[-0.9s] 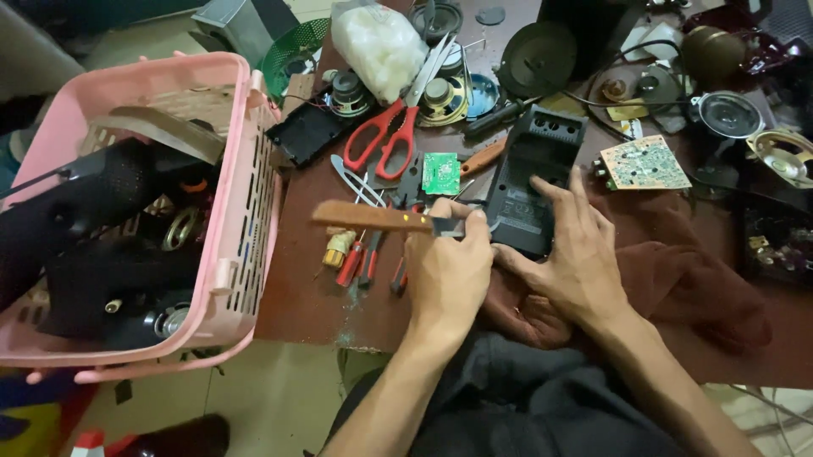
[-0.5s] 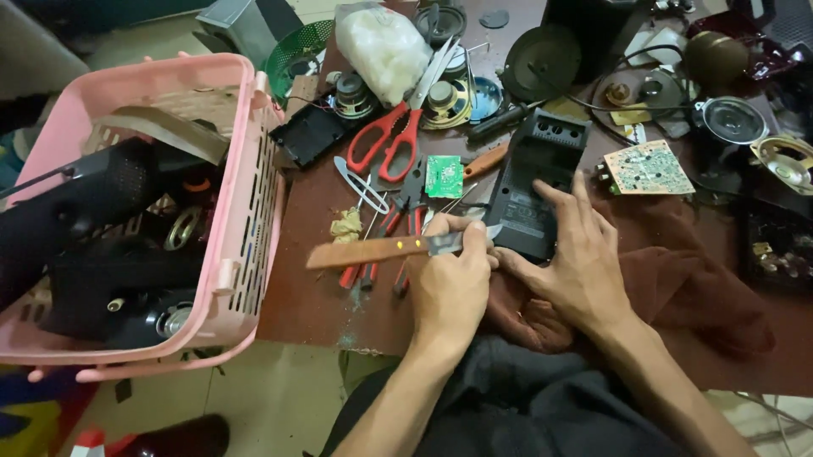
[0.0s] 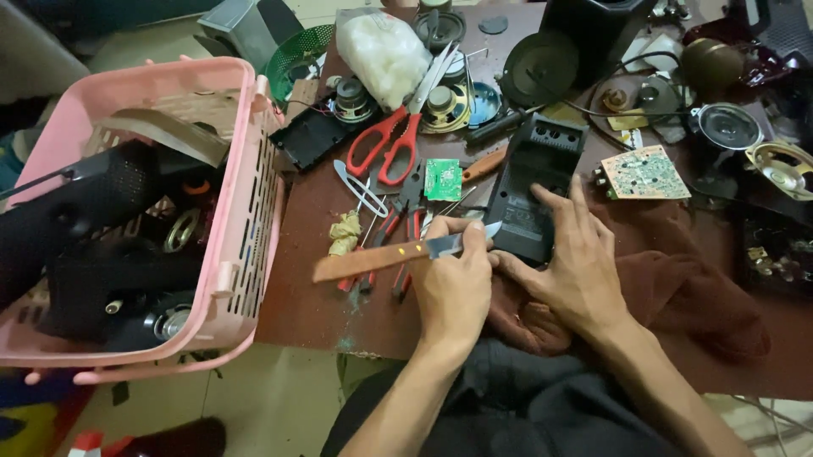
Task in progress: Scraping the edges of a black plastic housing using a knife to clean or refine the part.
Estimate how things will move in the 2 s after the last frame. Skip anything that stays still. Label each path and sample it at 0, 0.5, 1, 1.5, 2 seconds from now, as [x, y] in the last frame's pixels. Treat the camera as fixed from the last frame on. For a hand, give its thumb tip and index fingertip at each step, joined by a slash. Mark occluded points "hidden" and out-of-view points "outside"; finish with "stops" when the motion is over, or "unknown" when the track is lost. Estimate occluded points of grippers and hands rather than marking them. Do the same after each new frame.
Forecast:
wooden-handled knife: [406, 251] [414, 257] [337, 248] [336, 248] [345, 233]
left hand: [476, 229]/[475, 236] [482, 230]/[481, 230] [393, 199]/[407, 210] [371, 187]/[394, 203] [378, 177]/[405, 188]
right hand: [497, 263]/[542, 188] [501, 262]/[540, 191] [500, 263]/[545, 189] [510, 247]/[542, 202] [530, 240]/[577, 196]

